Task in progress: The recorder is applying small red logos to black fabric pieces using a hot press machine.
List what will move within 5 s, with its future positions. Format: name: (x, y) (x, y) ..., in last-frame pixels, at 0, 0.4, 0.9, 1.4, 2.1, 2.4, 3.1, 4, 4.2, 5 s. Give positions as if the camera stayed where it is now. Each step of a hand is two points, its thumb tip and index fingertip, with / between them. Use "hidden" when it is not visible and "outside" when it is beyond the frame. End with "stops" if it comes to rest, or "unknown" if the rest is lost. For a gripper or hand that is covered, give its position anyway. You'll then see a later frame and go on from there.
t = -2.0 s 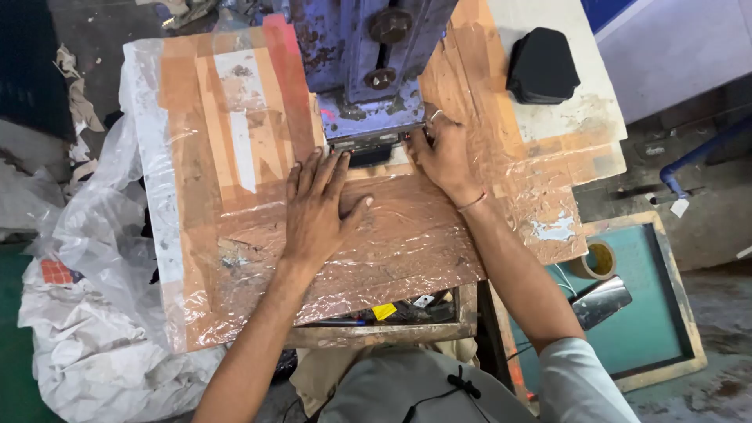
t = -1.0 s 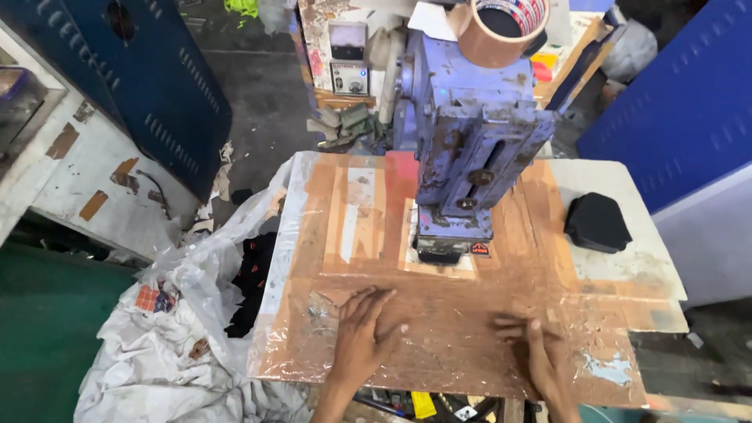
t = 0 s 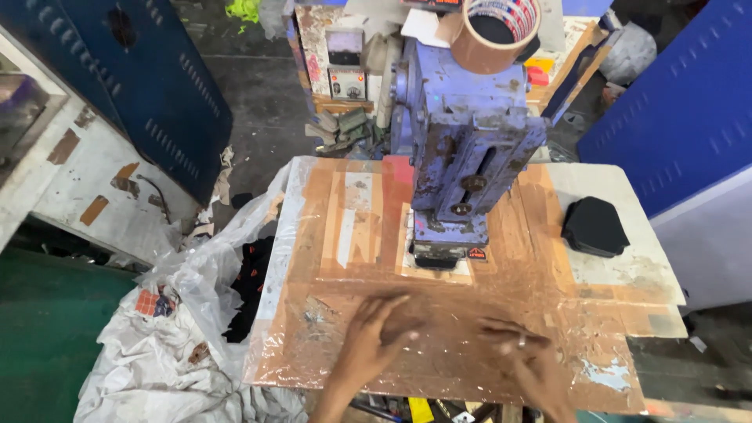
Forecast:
clear sheet of red logos: (468, 253) (468, 253) (463, 250) (430, 299) (426, 331) (518, 321) (573, 315) (573, 315) (573, 315) (577, 322)
black fabric piece: (435, 261) (435, 261) (435, 254) (417, 297) (409, 291) (404, 291) (244, 270) hidden hidden hidden
black fabric piece: hidden hidden hidden hidden hidden hidden (598, 219) (430, 254) stops
left hand: (418, 340)/(411, 300) (395, 296)/(373, 258) (433, 253)/(401, 203) (414, 324)/(388, 256) (404, 305)/(393, 293) (420, 342)/(414, 303) (238, 292)/(217, 287) (418, 279)/(410, 241) (423, 275)/(424, 245) (422, 287)/(422, 259)
right hand: (495, 346)/(482, 347) (497, 325)/(502, 349) (494, 325)/(499, 338) (475, 328)/(476, 310) (433, 363)/(427, 354) (524, 338)/(534, 320) (595, 249)/(609, 229) (446, 307)/(457, 263) (446, 292)/(457, 254) (604, 330)/(639, 335)

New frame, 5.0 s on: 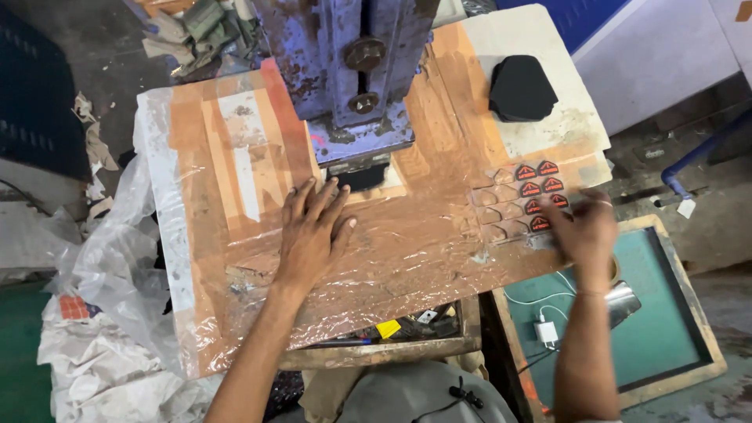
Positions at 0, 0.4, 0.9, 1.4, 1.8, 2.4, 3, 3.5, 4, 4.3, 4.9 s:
clear sheet of red logos: (519, 202) (469, 206) (360, 201) (358, 205) (357, 206) (355, 211) (355, 211) (355, 211) (355, 211) (355, 211) (361, 203)
black fabric piece: (362, 177) (360, 176) (363, 184) (363, 184) (363, 184) (363, 184) (363, 184) (363, 184) (363, 184) (363, 184) (322, 167)
left hand: (352, 222)/(344, 191) (352, 223)/(342, 190) (353, 226)/(341, 188) (349, 226)/(341, 190) (351, 228)/(341, 192) (320, 279)/(308, 249) (318, 283)/(303, 255) (318, 283)/(302, 255) (313, 272)/(292, 243) (338, 198)/(276, 154) (346, 180)/(313, 139)
right hand: (545, 205)/(578, 198) (513, 217)/(514, 209) (398, 205)/(396, 168) (399, 207)/(397, 171) (400, 210)/(397, 173) (443, 246)/(442, 236) (466, 222)/(457, 244) (452, 221)/(449, 240) (446, 223)/(457, 235) (458, 220)/(447, 208) (454, 219)/(449, 205)

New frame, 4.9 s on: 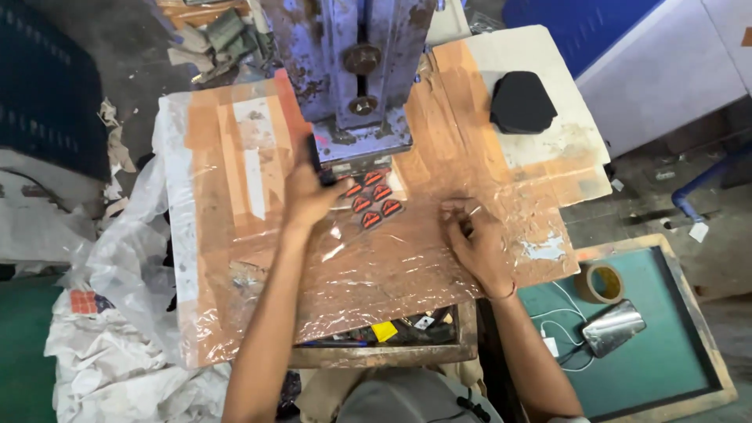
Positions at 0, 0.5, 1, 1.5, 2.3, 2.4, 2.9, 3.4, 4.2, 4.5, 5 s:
clear sheet of red logos: (364, 202) (363, 269) (383, 307) (511, 210) (511, 210) (511, 210) (511, 210) (536, 222) (359, 182) (357, 186) (360, 189)
black fabric piece: (329, 167) (334, 238) (355, 254) (102, 268) hidden hidden hidden hidden hidden hidden hidden
black fabric piece: hidden hidden hidden (526, 95) (361, 179) (362, 174) (366, 177) (364, 176) (364, 183) stops
left hand: (350, 179)/(321, 139) (351, 249)/(340, 228) (328, 254)/(313, 209) (115, 287)/(94, 275) (356, 213)/(339, 173) (356, 210)/(341, 173) (360, 213)/(349, 177) (358, 218)/(347, 184) (353, 218)/(342, 183) (353, 219)/(342, 186) (354, 222)/(345, 188)
right hand: (453, 220)/(449, 206) (374, 259)/(375, 249) (406, 298)/(406, 290) (538, 148)/(560, 116) (375, 223)/(382, 173) (375, 218)/(382, 168) (378, 218)/(381, 177) (572, 231)/(572, 226) (392, 180)/(398, 155) (391, 183)/(397, 157) (394, 186)/(397, 159)

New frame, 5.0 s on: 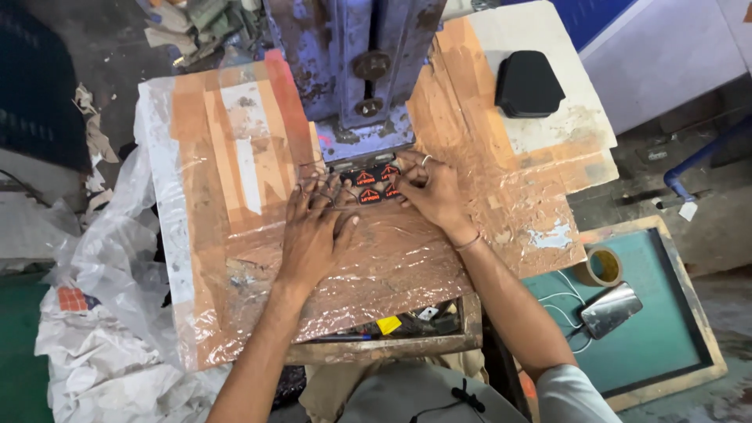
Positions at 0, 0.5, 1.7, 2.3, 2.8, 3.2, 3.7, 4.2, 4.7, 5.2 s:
clear sheet of red logos: (358, 182) (360, 186) (360, 186) (360, 186) (361, 182) (355, 258) (348, 283) (435, 286) (521, 196) (521, 196)
black fabric piece: (369, 176) (369, 176) (369, 176) (369, 176) (347, 173) (324, 238) (329, 235) (330, 240) (147, 267) hidden
black fabric piece: hidden hidden hidden hidden hidden hidden hidden hidden (532, 80) (387, 211)
left hand: (354, 219)/(344, 183) (325, 271)/(312, 239) (315, 280)/(304, 250) (352, 190)/(289, 134) (351, 167)/(330, 129) (350, 259)/(335, 232) (344, 248)/(311, 207) (330, 257)/(301, 201) (129, 286)/(90, 286) (278, 240)/(231, 207)
right hand: (396, 180)/(398, 150) (440, 232)/(439, 226) (445, 244)/(435, 232) (447, 244)/(434, 231) (446, 239)/(433, 227) (381, 248)/(375, 222) (369, 312)/(362, 302) (472, 269)/(464, 268) (537, 126)/(557, 81) (413, 273)/(411, 234)

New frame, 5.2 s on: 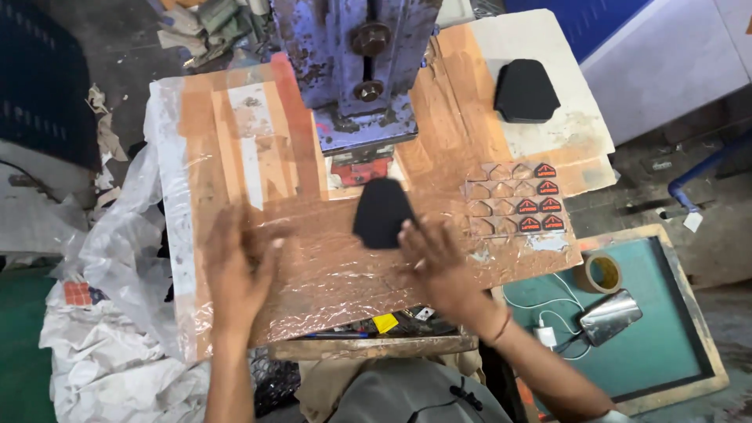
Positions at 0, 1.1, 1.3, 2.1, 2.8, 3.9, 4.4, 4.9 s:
clear sheet of red logos: (513, 201) (513, 201) (513, 201) (497, 241) (352, 168) (370, 174) stops
black fabric piece: (383, 214) (360, 170) (361, 171) (363, 169) (366, 176) stops
left hand: (274, 239)/(230, 206) (352, 200)/(336, 164) (355, 205)/(341, 169) (359, 212)/(347, 176) (359, 214)/(347, 180) (360, 237)/(345, 198) (395, 327)/(383, 274) unknown
right hand: (408, 275)/(405, 236) (377, 213)/(378, 162) (376, 213)/(379, 164) (502, 255)/(513, 230) (383, 167)/(393, 152) (404, 207)/(411, 216) (426, 235)/(426, 227) (426, 229)/(427, 220)

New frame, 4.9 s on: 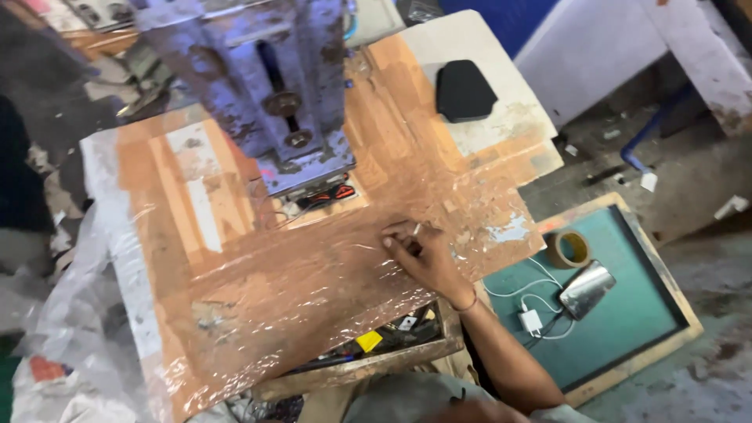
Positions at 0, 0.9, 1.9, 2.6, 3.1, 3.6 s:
clear sheet of red logos: (320, 196) (320, 196) (307, 286) (397, 294) (466, 198) (466, 198)
black fabric piece: (320, 197) (320, 197) (301, 276) (321, 269) (108, 300) hidden
black fabric piece: hidden hidden hidden hidden (461, 90) (355, 225)
right hand: (387, 244)/(387, 235) (365, 202)/(362, 182) (327, 261)/(327, 247) (433, 281)/(428, 282) (478, 126)/(482, 90) (397, 268)/(395, 236)

